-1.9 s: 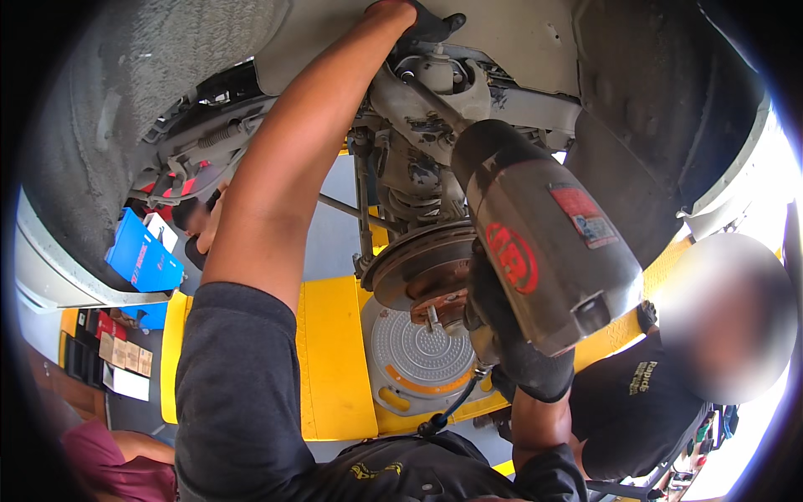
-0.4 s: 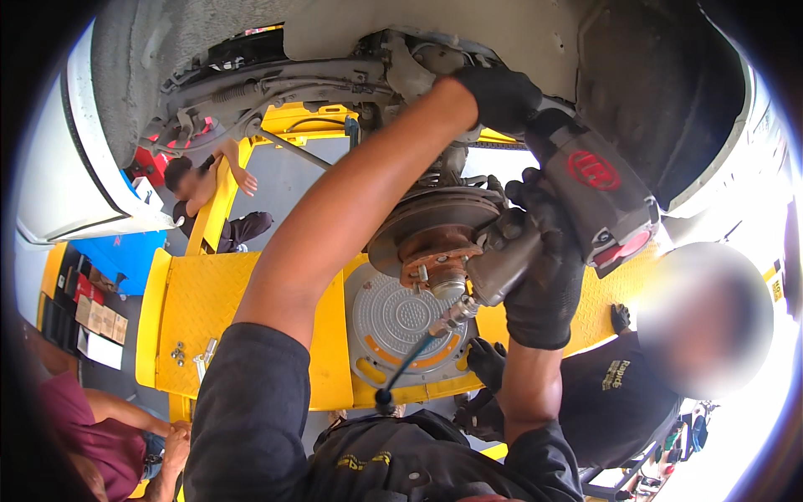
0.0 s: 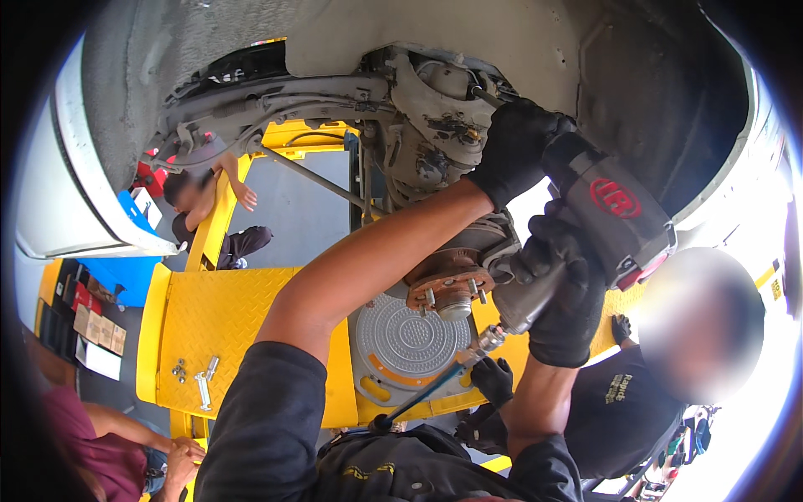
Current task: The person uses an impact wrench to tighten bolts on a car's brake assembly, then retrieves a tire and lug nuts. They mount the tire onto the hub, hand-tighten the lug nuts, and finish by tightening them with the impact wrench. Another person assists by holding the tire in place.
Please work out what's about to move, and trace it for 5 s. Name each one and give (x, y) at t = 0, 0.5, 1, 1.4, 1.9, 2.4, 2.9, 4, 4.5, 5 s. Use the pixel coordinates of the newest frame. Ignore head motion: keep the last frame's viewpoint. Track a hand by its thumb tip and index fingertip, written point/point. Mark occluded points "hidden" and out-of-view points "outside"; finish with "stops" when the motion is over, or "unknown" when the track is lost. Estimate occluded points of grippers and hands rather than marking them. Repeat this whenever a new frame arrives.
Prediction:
gray and red pneumatic impact wrench: (607, 210) (595, 210) (584, 220) (592, 215) (599, 240) (595, 216) (585, 220) (602, 219) (568, 218) (558, 224)
long socket extension bar: (489, 99) (492, 96) (491, 101) (493, 99) (559, 126) (510, 106) (489, 103) hidden (478, 143) hidden
left hand: (566, 144)/(567, 134) (555, 145)/(550, 129) (550, 150)/(540, 136) (544, 154)/(549, 127) (595, 275)/(651, 206) (603, 115)/(588, 160) (573, 138)/(566, 134) (550, 128)/(545, 110) (528, 134)/(534, 122) (507, 134)/(509, 121)
right hand: (563, 242)/(552, 206) (542, 239)/(538, 213) (525, 245)/(532, 221) (533, 245)/(536, 220) (520, 261)/(541, 220) (539, 234)/(541, 211) (526, 248)/(533, 224) (552, 260)/(543, 217) (508, 254)/(506, 222) (525, 258)/(526, 222)

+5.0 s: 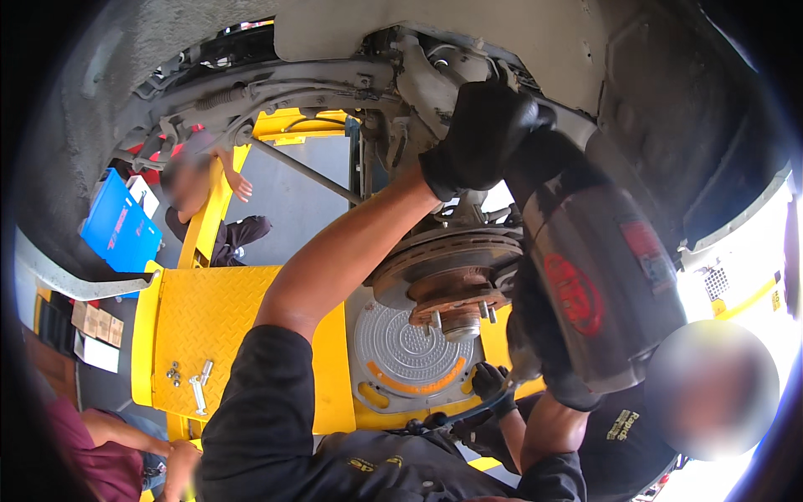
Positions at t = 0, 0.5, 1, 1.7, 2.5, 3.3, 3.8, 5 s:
gray and red pneumatic impact wrench: (592, 257) (595, 242) (588, 346) (236, 391) (221, 400) hidden hidden hidden
long socket extension bar: hidden hidden hidden (210, 321) (194, 274) outside outside (655, 470)
left hand: (539, 141)/(541, 125) (552, 144)/(553, 119) (484, 246)/(469, 224) (225, 340)/(233, 346) (196, 283)/(198, 289) outside outside (654, 474)/(656, 471)
right hand: (553, 298)/(556, 251) (564, 281)/(569, 235) (529, 362)/(557, 318) (250, 405)/(249, 385) (229, 401)/(227, 385) outside/(468, 497) outside (619, 474)/(619, 472)

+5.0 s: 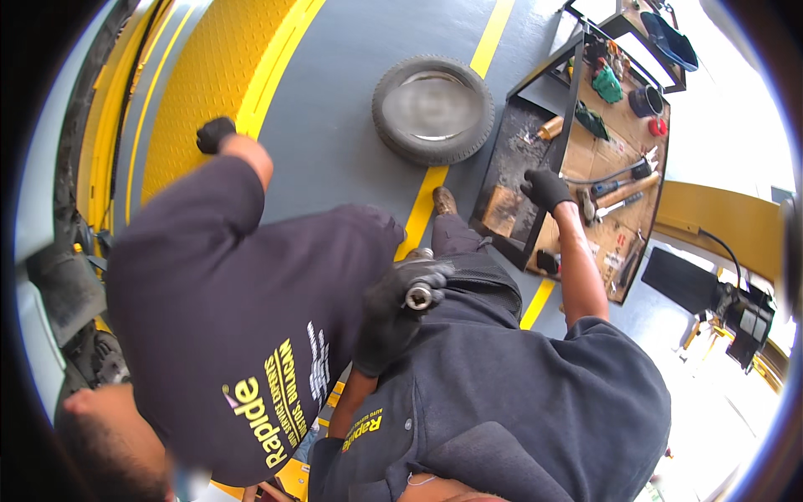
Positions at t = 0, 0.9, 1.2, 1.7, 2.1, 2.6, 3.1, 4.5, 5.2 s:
long socket extension bar: (420, 284) outside outside outside outside outside outside hidden hidden
chrome torque wrench: hidden hidden outside outside outside (624, 5) outside hidden hidden
left hand: (434, 291)/(436, 280) outside outside outside outside outside outside unknown
right hand: (518, 186)/(522, 178) (510, 4)/(511, 7) outside outside outside (631, 9)/(626, 7) (631, 4)/outside unknown

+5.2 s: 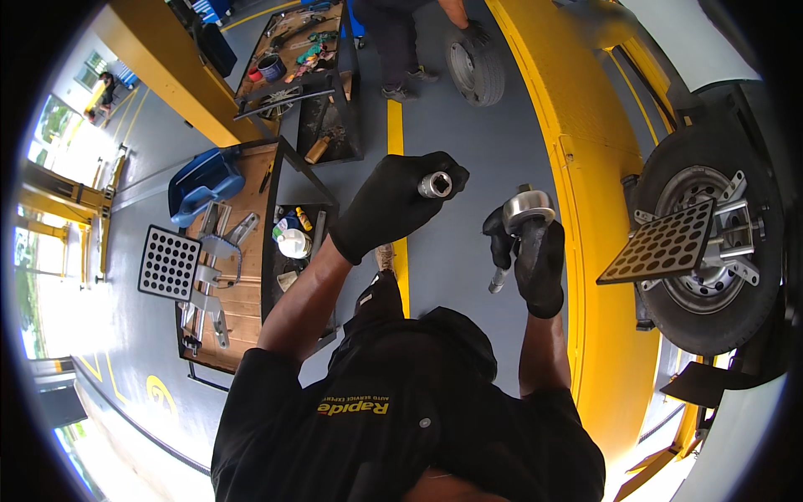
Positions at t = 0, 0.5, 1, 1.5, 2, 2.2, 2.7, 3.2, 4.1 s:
long socket extension bar: (435, 186) (368, 62) (367, 13) outside outside outside outside outside outside
chrome torque wrench: (516, 236) (426, 62) (416, 3) outside outside outside outside outside outside
left hand: (441, 193)/(456, 182) (405, 78)/(414, 70) (404, 23)/(407, 16) outside outside outside outside outside outside
right hand: (542, 223)/(496, 220) (435, 79)/(433, 97) (417, 24)/(418, 34) outside outside outside outside outside outside

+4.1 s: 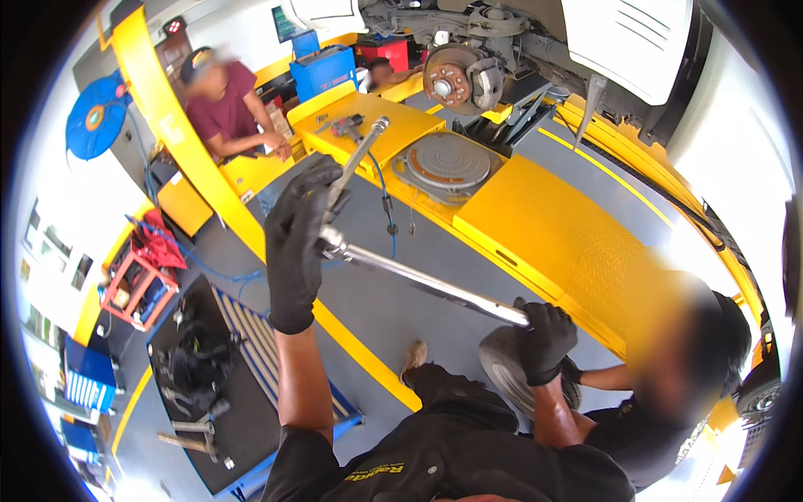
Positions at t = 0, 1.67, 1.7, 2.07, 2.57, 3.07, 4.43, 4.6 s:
long socket extension bar: (351, 169) (469, 9) (469, 8) (470, 6) (474, 10) (480, 9) (472, 3) (491, 11)
chrome torque wrench: (433, 284) (504, 26) (504, 25) (485, 36) (500, 36) (496, 41) (488, 43) (499, 55)
left hand: (317, 194)/(331, 179) (455, 2)/(461, 4) (455, 0)/(460, 2) outside/(464, 6) (463, 2)/(468, 11) (452, 4)/(460, 15) (458, 1)/(467, 4) (473, 7)/(480, 10)
right hand: (519, 306)/(527, 314) (580, 38)/(581, 27) (579, 37)/(580, 26) (546, 65)/(547, 71) (564, 54)/(564, 55) (552, 73)/(555, 74) (572, 77)/(565, 86) (567, 102)/(558, 111)

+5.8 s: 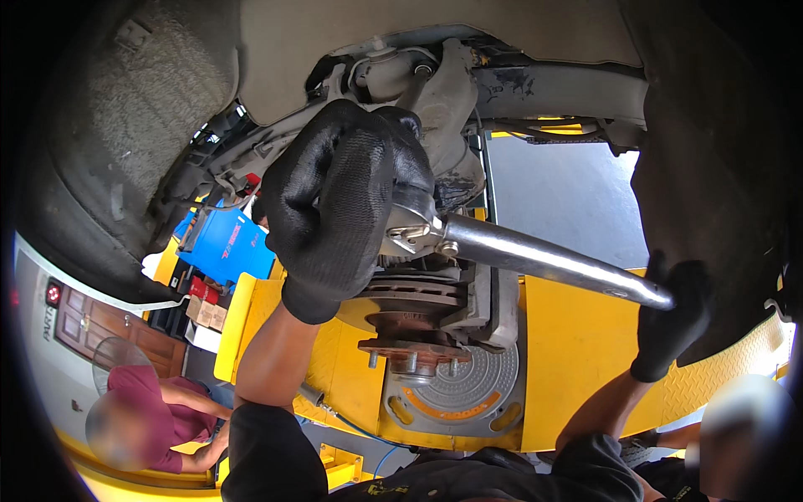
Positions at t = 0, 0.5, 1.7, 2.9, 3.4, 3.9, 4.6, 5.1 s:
long socket extension bar: (409, 98) (379, 99) hidden hidden hidden hidden hidden hidden
chrome torque wrench: (527, 255) (497, 291) outside hidden hidden hidden hidden hidden
left hand: (386, 154)/(399, 142) (413, 280)/(385, 199) (415, 439)/(401, 408) unknown
right hand: (654, 256)/(661, 278) (624, 311)/(614, 335) (609, 421)/(606, 438) unknown

